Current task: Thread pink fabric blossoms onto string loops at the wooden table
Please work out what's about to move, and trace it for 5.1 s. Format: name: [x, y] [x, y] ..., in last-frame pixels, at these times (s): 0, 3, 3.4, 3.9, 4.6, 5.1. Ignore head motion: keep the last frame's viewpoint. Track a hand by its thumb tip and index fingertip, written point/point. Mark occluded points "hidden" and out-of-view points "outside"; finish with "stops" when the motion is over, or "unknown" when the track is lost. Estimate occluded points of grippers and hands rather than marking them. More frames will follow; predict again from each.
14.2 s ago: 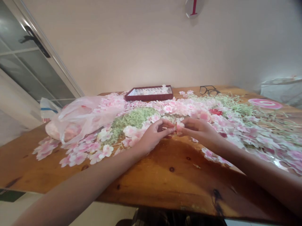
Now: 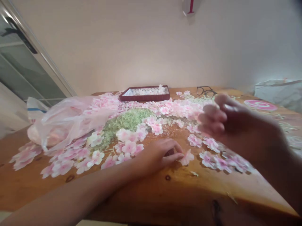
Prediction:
pink fabric blossom with string loop: [187, 158] [177, 151] stops
left hand: [182, 154]/[181, 154] [94, 100]/[91, 103] [166, 115]/[168, 111] [160, 93]/[174, 98] [153, 110]/[155, 108] [149, 108]/[154, 110]
right hand: [223, 119]/[209, 124] [201, 119]/[196, 121] [203, 117]/[197, 120] [202, 118]/[195, 120] [172, 118]/[170, 114] [175, 112]/[174, 112]

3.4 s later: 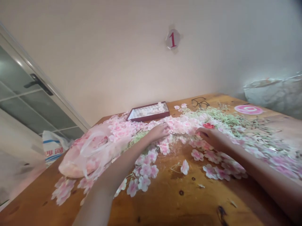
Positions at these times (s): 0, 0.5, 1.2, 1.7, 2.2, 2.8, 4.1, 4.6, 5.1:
left hand: [170, 135]/[172, 130] [163, 121]/[174, 123] [159, 133]/[161, 131] [156, 132]/[160, 132] [156, 131]/[161, 132] [159, 133]/[160, 133] [162, 130]/[161, 137] [166, 136]/[164, 140] [162, 131]/[162, 135]
right hand: [201, 133]/[197, 134] [200, 133]/[195, 135] [176, 137]/[174, 133] [177, 131]/[177, 130] [171, 134]/[173, 131] [163, 130]/[167, 127] [164, 128]/[167, 136] [165, 129]/[172, 137] [162, 129]/[168, 139]

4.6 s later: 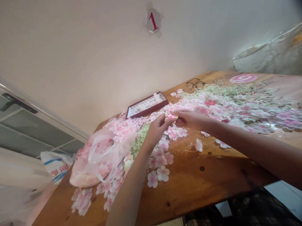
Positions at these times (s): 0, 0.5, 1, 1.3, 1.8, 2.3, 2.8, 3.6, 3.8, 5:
pink and yellow fabric blossom: [171, 116] [167, 113] [168, 118] [168, 120] [170, 120] [168, 117] [169, 118] [163, 116] [175, 112] [183, 133]
left hand: [174, 119]/[172, 123] [169, 115]/[169, 120] [166, 115]/[169, 120] [165, 113]/[172, 119] [165, 114]/[171, 123] [171, 118]/[166, 118] [167, 117]/[166, 121] [163, 116]/[162, 117] [173, 123]/[171, 123] [181, 124]/[178, 125]
right hand: [171, 112]/[179, 118] [168, 112]/[177, 121] [169, 117]/[177, 124] [169, 114]/[177, 124] [170, 113]/[176, 124] [169, 120]/[173, 122] [172, 121]/[172, 121] [175, 115]/[176, 117] [176, 113]/[181, 116] [183, 126]/[191, 127]

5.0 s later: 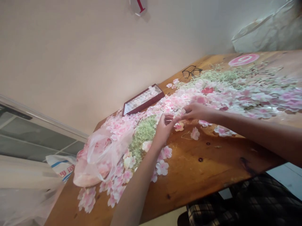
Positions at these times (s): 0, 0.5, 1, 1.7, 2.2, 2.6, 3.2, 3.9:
pale pink fabric blossom: [178, 115] [170, 119] [175, 119] [168, 120] [170, 119] [174, 119] [174, 116] [174, 116]
left hand: [176, 117]/[174, 118] [170, 117]/[169, 118] [175, 120]/[167, 124] [166, 117]/[166, 118] [168, 118]/[168, 118] [171, 118]/[170, 118] [174, 119]/[170, 112] [174, 119]/[173, 118]
right hand: [178, 119]/[187, 119] [184, 115]/[185, 118] [177, 120]/[180, 122] [179, 118]/[181, 118] [187, 117]/[184, 111] [183, 110]/[183, 111] [177, 114]/[179, 118] [177, 116]/[178, 119]

